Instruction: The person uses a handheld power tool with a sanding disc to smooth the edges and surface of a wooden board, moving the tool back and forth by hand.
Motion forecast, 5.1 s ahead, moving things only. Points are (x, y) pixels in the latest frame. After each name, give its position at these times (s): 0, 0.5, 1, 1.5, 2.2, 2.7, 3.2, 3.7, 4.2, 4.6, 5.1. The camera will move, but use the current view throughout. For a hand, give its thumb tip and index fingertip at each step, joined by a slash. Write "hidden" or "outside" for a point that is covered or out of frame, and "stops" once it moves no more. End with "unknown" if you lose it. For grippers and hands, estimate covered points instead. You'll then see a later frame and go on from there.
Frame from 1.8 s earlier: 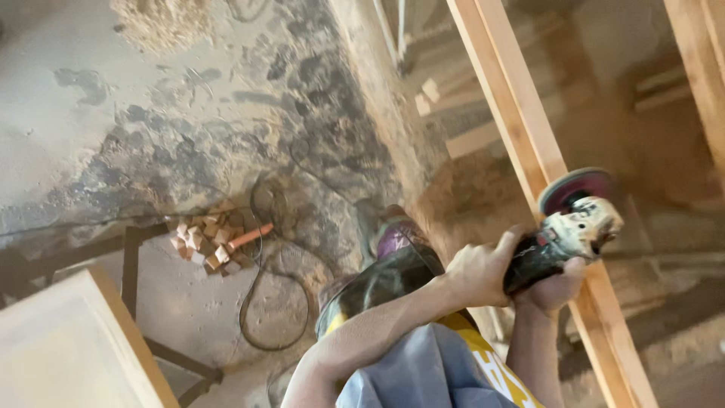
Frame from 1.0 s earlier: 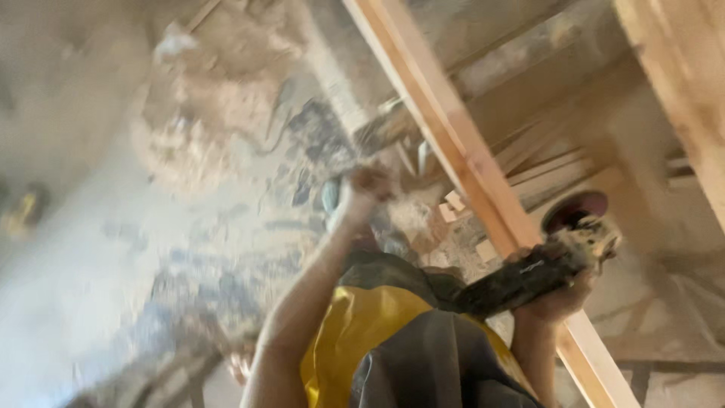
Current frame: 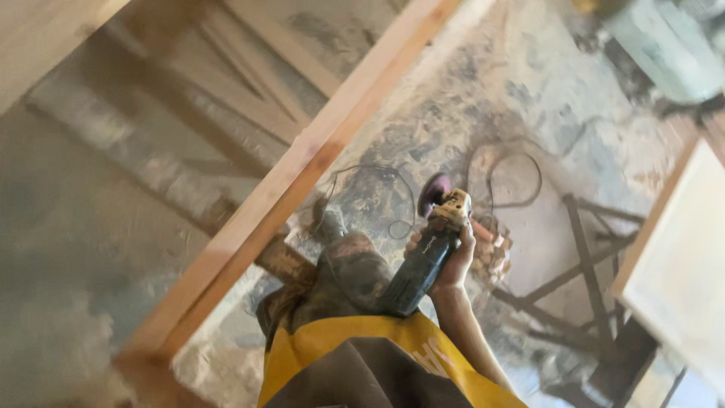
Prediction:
angle grinder with sanding disc: (436, 240) (461, 191) (244, 157) (220, 142) (364, 171) (184, 129) (250, 143) (254, 141) (414, 169) (470, 188) (306, 152)
long wooden board: (306, 161) (420, 155) stops
left hand: (279, 167)/(268, 155) (263, 164)/(256, 148) (259, 246)/(216, 169) (245, 225)/(221, 182) (352, 253)/(337, 184) (223, 221)/(194, 156) (262, 237)/(244, 171) (294, 228)/(267, 168) (453, 257)/(413, 191) (484, 270)/(446, 214) (344, 243)/(302, 179)
right hand: (472, 225)/(431, 220) (492, 200)/(455, 180) (250, 180)/(247, 178) (208, 159)/(220, 165) (356, 177)/(351, 172) (165, 145)/(193, 153) (241, 160)/(240, 162) (253, 165)/(264, 162) (420, 189)/(413, 185) (473, 208)/(460, 213) (304, 173)/(302, 169)

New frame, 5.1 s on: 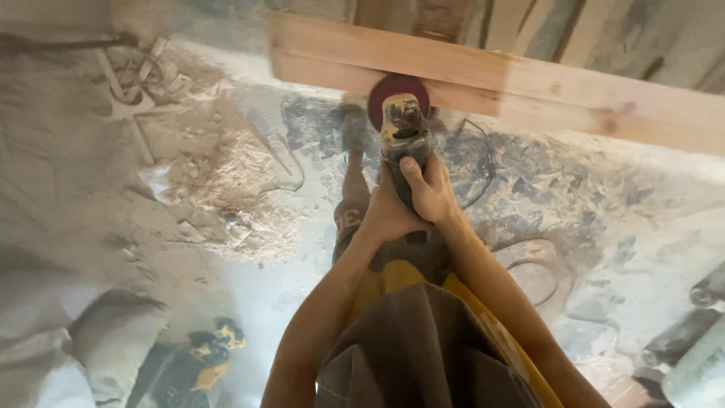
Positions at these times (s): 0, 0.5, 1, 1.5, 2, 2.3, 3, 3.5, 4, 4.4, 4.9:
angle grinder with sanding disc: (404, 129) (304, 110) (504, 156) (634, 176) (472, 140) (519, 147) outside (653, 174) (615, 166) (708, 185) outside
left hand: (435, 222)/(397, 152) (369, 196)/(326, 133) (531, 241)/(496, 174) (618, 261)/(599, 190) (519, 228)/(489, 166) (562, 233)/(525, 172) outside/(708, 207) (668, 262)/(667, 200) (647, 251)/(616, 192) (718, 272)/(681, 204) outside
right hand: (404, 159)/(399, 145) (305, 135)/(325, 112) (506, 183)/(508, 162) (624, 196)/(605, 188) (475, 173)/(475, 151) (528, 176)/(519, 160) (724, 213)/(702, 206) (648, 208)/(633, 198) (625, 200)/(613, 175) (724, 217)/(701, 197) outside

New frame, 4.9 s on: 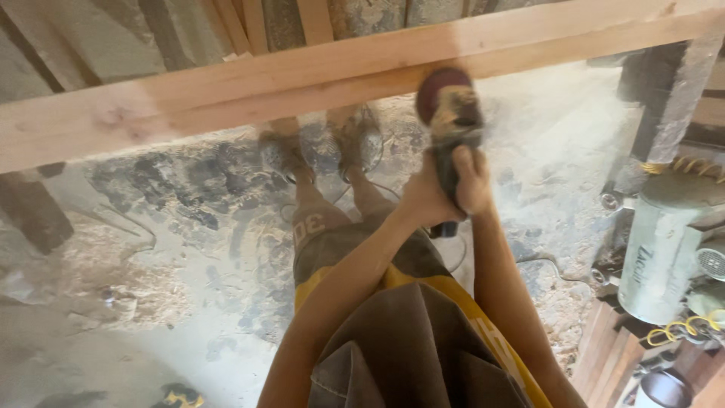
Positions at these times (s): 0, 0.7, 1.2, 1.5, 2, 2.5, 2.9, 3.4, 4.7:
angle grinder with sanding disc: (455, 122) (278, 147) (403, 120) (495, 102) (579, 91) (414, 116) (471, 112) (617, 86) (459, 111)
left hand: (466, 214)/(434, 149) (350, 217)/(304, 163) (461, 200)/(411, 143) (548, 185)/(502, 130) (589, 183)/(547, 118) (470, 198)/(443, 148) (525, 190)/(484, 136) (666, 167)/(619, 103) (548, 158)/(484, 122)
right hand: (461, 148)/(449, 145) (296, 175)/(296, 156) (417, 147)/(408, 136) (514, 130)/(499, 117) (588, 118)/(562, 115) (425, 150)/(429, 133) (484, 142)/(471, 130) (624, 112)/(614, 97) (487, 130)/(475, 108)

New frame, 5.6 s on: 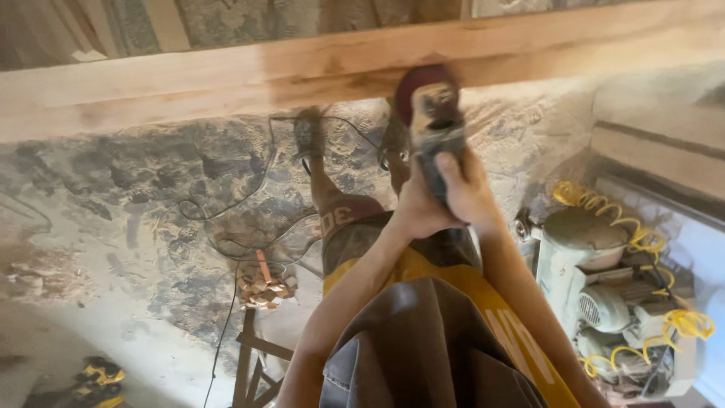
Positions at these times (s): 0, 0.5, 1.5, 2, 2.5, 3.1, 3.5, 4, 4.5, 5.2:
angle grinder with sanding disc: (436, 122) (415, 125) (124, 151) (334, 133) (524, 118) (463, 126) (589, 116) outside (588, 105) (584, 106)
left hand: (469, 221)/(430, 156) (430, 224)/(394, 152) (211, 219)/(148, 166) (390, 221)/(352, 155) (527, 215)/(495, 144) (493, 216)/(461, 148) (609, 208)/(567, 135) (712, 195)/(691, 118) (601, 201)/(570, 130) (641, 196)/(594, 126)
right hand: (444, 157)/(440, 140) (418, 161)/(411, 150) (136, 184)/(156, 154) (344, 169)/(351, 146) (527, 149)/(510, 140) (468, 163)/(472, 137) (598, 149)/(588, 129) outside/(700, 119) (592, 143)/(582, 124) (590, 140)/(584, 127)

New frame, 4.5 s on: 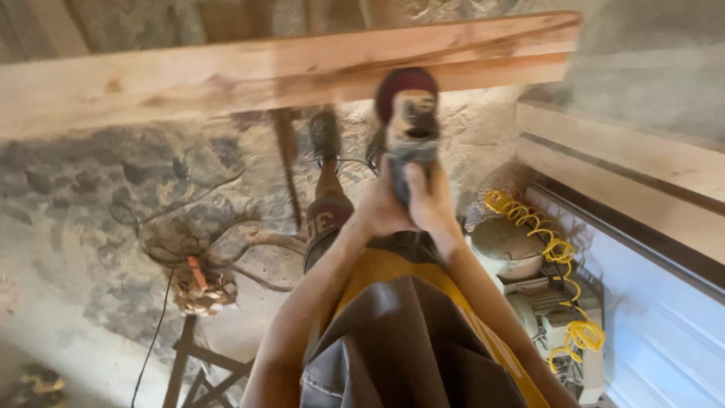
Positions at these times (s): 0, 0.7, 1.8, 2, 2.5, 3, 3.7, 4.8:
angle grinder with sanding disc: (411, 127) (392, 129) (450, 133) (519, 127) (448, 129) (518, 119) (508, 129) (558, 120)
left hand: (428, 223)/(401, 151) (440, 221)/(404, 149) (497, 214)/(479, 169) (540, 217)/(516, 148) (485, 214)/(479, 164) (554, 209)/(523, 149) (544, 218)/(517, 155) (581, 213)/(545, 131)
right hand: (412, 165)/(416, 145) (397, 164)/(406, 149) (462, 167)/(467, 139) (525, 159)/(524, 139) (450, 168)/(444, 155) (527, 152)/(521, 132) (512, 164)/(511, 145) (561, 145)/(553, 126)

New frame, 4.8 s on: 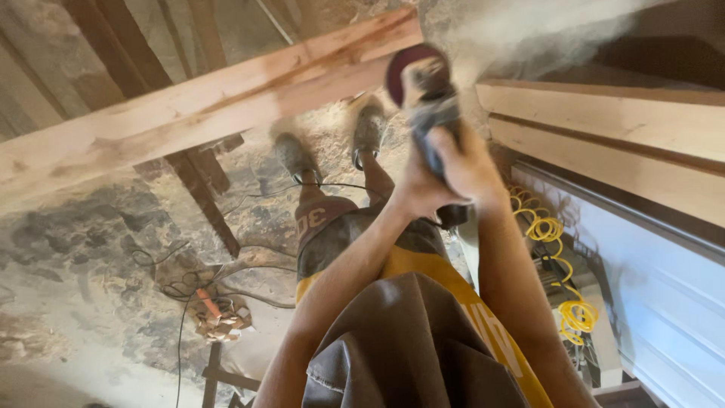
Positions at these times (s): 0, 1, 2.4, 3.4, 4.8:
angle grinder with sanding disc: (431, 108) (174, 316) outside outside outside
long wooden board: (213, 107) (213, 107) (213, 107) outside outside
left hand: (474, 197)/(427, 121) (200, 387)/(157, 347) outside outside outside
right hand: (434, 133)/(434, 114) (197, 300)/(192, 276) outside outside outside

